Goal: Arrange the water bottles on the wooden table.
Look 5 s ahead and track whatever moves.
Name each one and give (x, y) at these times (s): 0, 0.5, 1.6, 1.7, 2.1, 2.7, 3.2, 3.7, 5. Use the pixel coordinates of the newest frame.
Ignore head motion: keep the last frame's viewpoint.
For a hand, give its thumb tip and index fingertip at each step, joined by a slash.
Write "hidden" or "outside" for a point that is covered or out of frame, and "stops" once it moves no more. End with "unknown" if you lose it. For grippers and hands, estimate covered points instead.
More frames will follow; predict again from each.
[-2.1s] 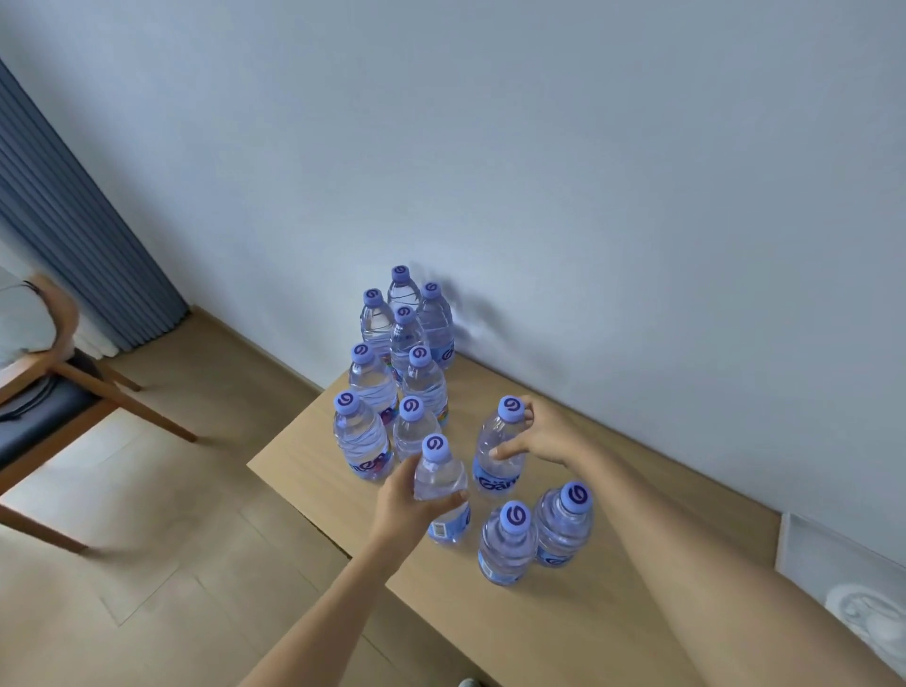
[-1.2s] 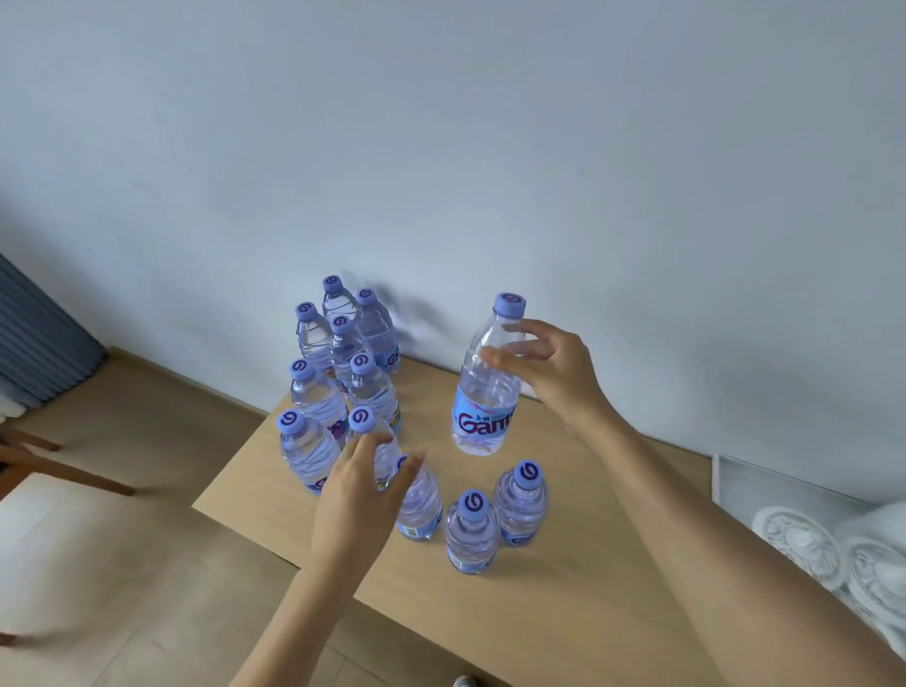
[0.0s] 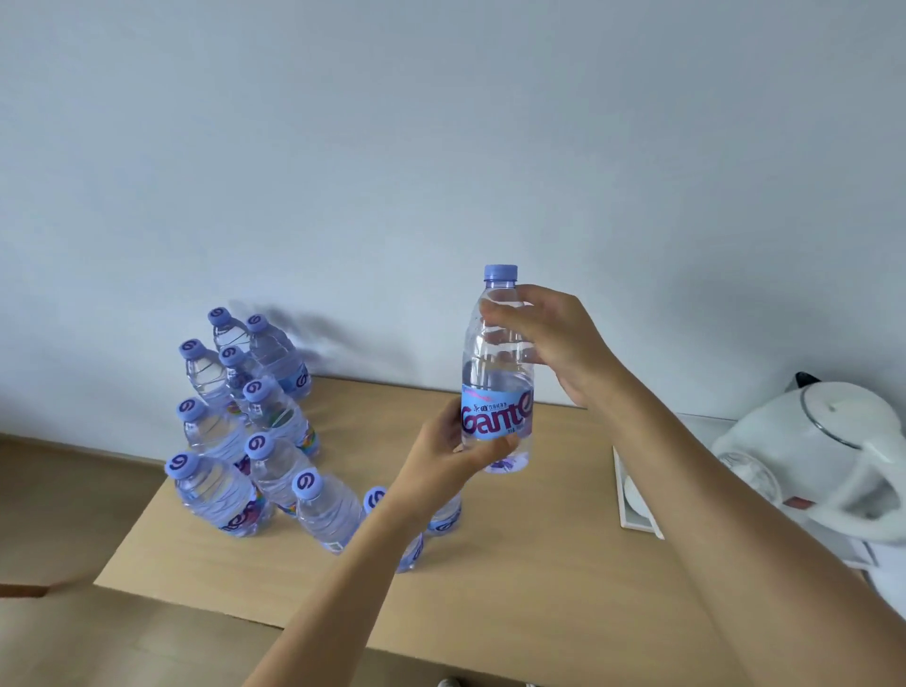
clear water bottle with blue cap: (498, 371) (570, 399) (601, 396) stops
clear water bottle with blue cap: (328, 511) (328, 511) (328, 511) (328, 511) (328, 511) (328, 511) (327, 515) (309, 462) (484, 340)
left hand: (514, 442)/(502, 411) (593, 451)/(562, 411) (613, 431)/(588, 403) (612, 431)/(586, 402) (580, 423)/(543, 385) (368, 421)/(342, 400) (301, 534)/(272, 499) (345, 517)/(294, 464) (518, 407)/(497, 381)
right hand: (481, 307)/(484, 305) (560, 371)/(568, 346) (602, 390)/(620, 361) (601, 389)/(619, 363) (593, 353)/(618, 324) (368, 410)/(375, 380) (321, 525)/(305, 491) (265, 441)/(315, 411) (461, 283)/(478, 276)

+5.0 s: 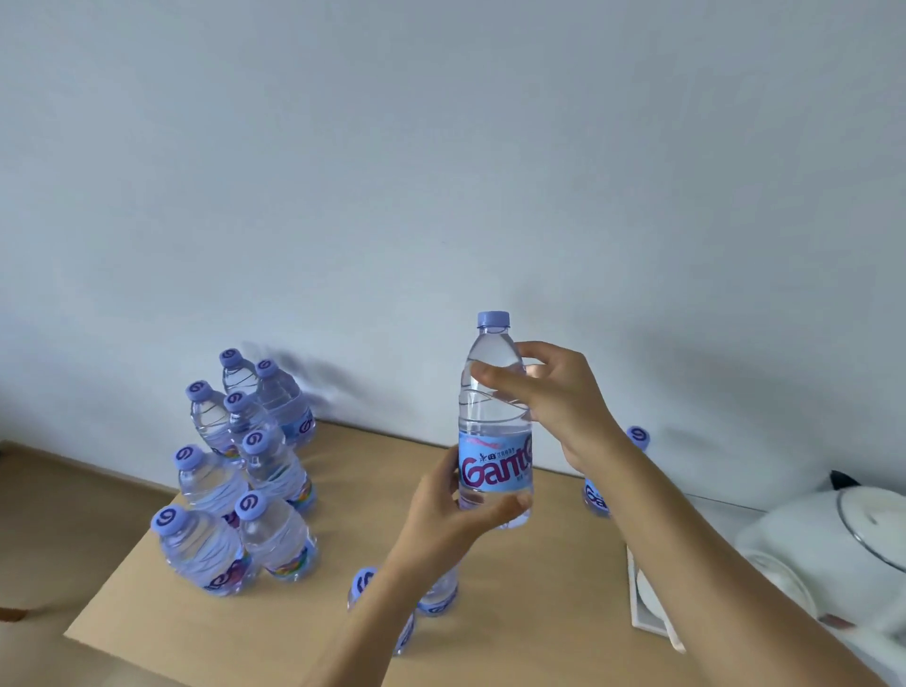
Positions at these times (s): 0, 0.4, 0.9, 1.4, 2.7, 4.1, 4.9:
clear water bottle with blue cap: (494, 422) (546, 463) (560, 493) (560, 471) (572, 457) stops
clear water bottle with blue cap: (439, 588) (439, 588) (439, 588) (439, 588) (439, 588) (465, 431) (487, 463)
left hand: (525, 500)/(505, 465) (571, 533)/(545, 494) (573, 539)/(549, 496) (568, 506)/(553, 471) (422, 474)/(409, 450) (479, 515)/(467, 473) (513, 541)/(487, 501)
right hand: (474, 364)/(492, 352) (533, 437)/(545, 403) (557, 485)/(564, 456) (560, 463)/(566, 434) (452, 577)/(416, 516) (459, 361)/(460, 378) (467, 430)/(476, 412)

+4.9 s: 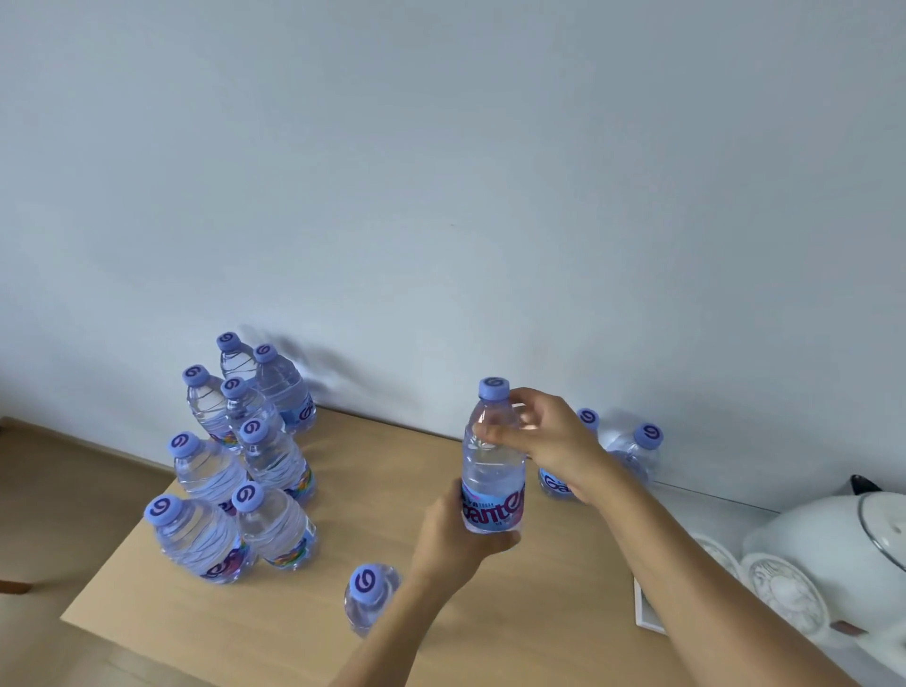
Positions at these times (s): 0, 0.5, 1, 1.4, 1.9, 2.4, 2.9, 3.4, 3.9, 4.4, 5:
clear water bottle with blue cap: (493, 459) (511, 488) (516, 474) (522, 456) (525, 446) stops
clear water bottle with blue cap: (372, 598) (372, 598) (372, 598) (372, 598) (372, 598) (372, 598) (381, 603) (382, 483) (409, 443) (519, 478) (601, 531)
left hand: (518, 541)/(492, 498) (528, 540)/(508, 496) (528, 510)/(512, 473) (535, 490)/(520, 456) (542, 492)/(520, 450) (458, 483)/(444, 454) (331, 555)/(320, 527) (396, 561)/(364, 505) (421, 522)/(409, 492) (529, 566)/(509, 512) (618, 597)/(595, 527)
right hand: (474, 426)/(483, 407) (501, 480)/(513, 453) (516, 471)/(520, 435) (536, 442)/(528, 411) (536, 424)/(525, 395) (460, 457)/(443, 441) (373, 640)/(343, 578) (349, 428)/(378, 434) (397, 365)/(387, 382) (520, 427)/(516, 429) (609, 509)/(609, 479)

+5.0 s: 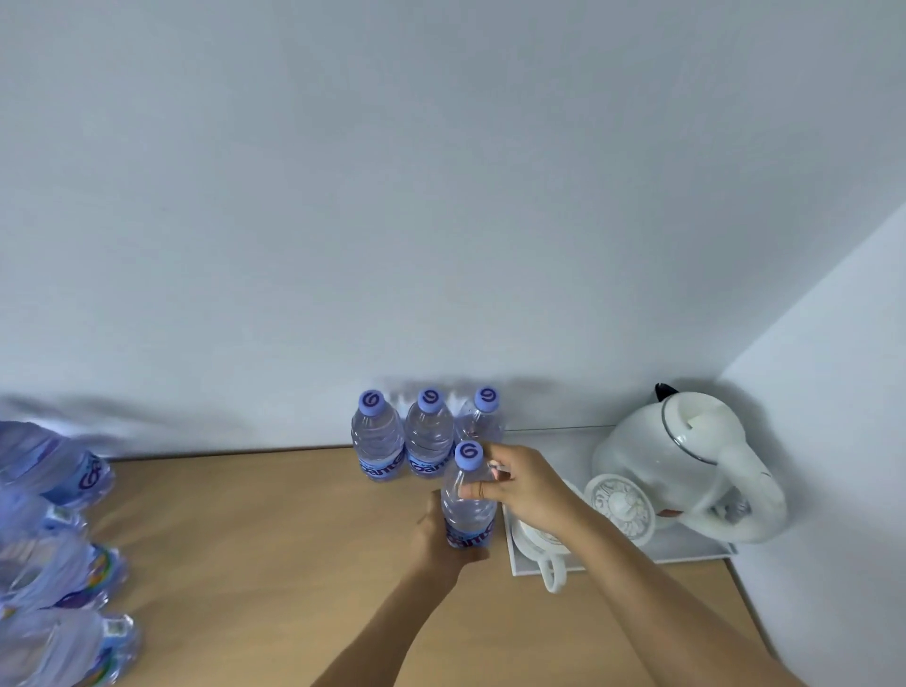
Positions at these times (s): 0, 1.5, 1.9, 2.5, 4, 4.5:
clear water bottle with blue cap: (469, 497) (495, 477) stops
clear water bottle with blue cap: (64, 649) (64, 649) (64, 649) (60, 648) (266, 454) (311, 444)
left hand: (489, 561)/(459, 499) (399, 530)/(359, 490) (214, 631)/(172, 614) outside (291, 556)/(231, 531) (325, 548)/(282, 510)
right hand: (456, 490)/(454, 456) (337, 482)/(343, 434) (105, 633)/(120, 557) outside (182, 469)/(184, 418) (251, 441)/(268, 402)

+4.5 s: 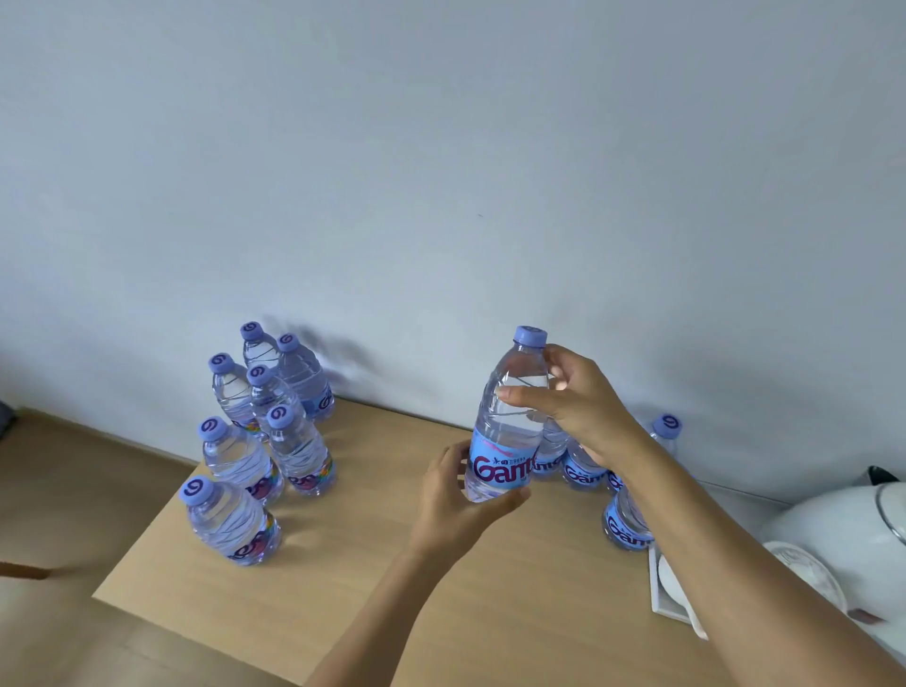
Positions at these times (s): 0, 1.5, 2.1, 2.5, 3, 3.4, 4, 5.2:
clear water bottle with blue cap: (508, 416) (581, 499) (602, 488) stops
clear water bottle with blue cap: (229, 520) (229, 520) (229, 520) (229, 520) (226, 520) (226, 540) (279, 492) (517, 498)
left hand: (526, 494)/(495, 454) (596, 533)/(575, 482) (508, 522)/(483, 485) (349, 564)/(320, 544) (220, 600)/(188, 584) (237, 603)/(189, 574) (317, 557)/(288, 540) (537, 562)/(509, 514)
right hand: (499, 390)/(510, 366) (592, 488)/(605, 453) (503, 432)/(523, 408) (314, 512)/(335, 475) (183, 548)/(216, 488) (184, 553)/(212, 500) (232, 471)/(250, 445) (503, 498)/(521, 476)

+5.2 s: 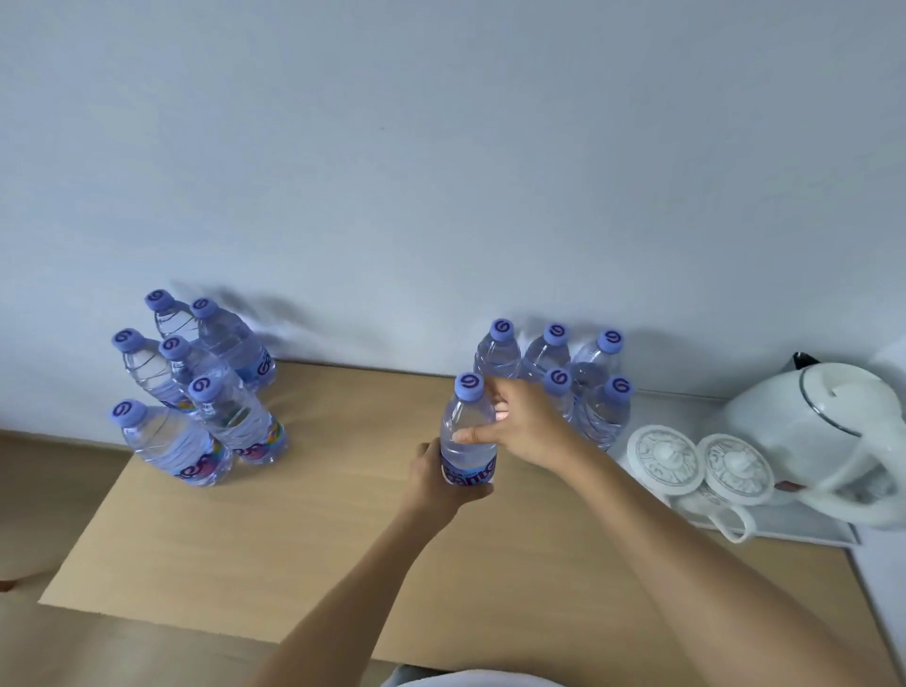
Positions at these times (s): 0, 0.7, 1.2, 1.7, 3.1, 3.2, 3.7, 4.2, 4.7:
clear water bottle with blue cap: (469, 432) (484, 423) (488, 409) stops
clear water bottle with blue cap: (238, 419) (238, 419) (238, 419) (238, 419) (347, 401) (379, 398) (509, 423) (540, 444) (583, 475)
left hand: (495, 490)/(464, 449) (493, 461)/(478, 425) (497, 448)/(481, 407) (413, 439)/(383, 411) (363, 472)/(353, 433) (395, 471)/(376, 427) (522, 510)/(503, 456) (546, 525)/(533, 472) (581, 540)/(567, 481)
right hand: (451, 434)/(468, 411) (471, 426)/(480, 392) (481, 408)/(498, 373) (385, 369)/(399, 324) (327, 374)/(332, 350) (358, 365)/(362, 350) (494, 391)/(499, 373) (533, 429)/(538, 411) (574, 468)/(585, 441)

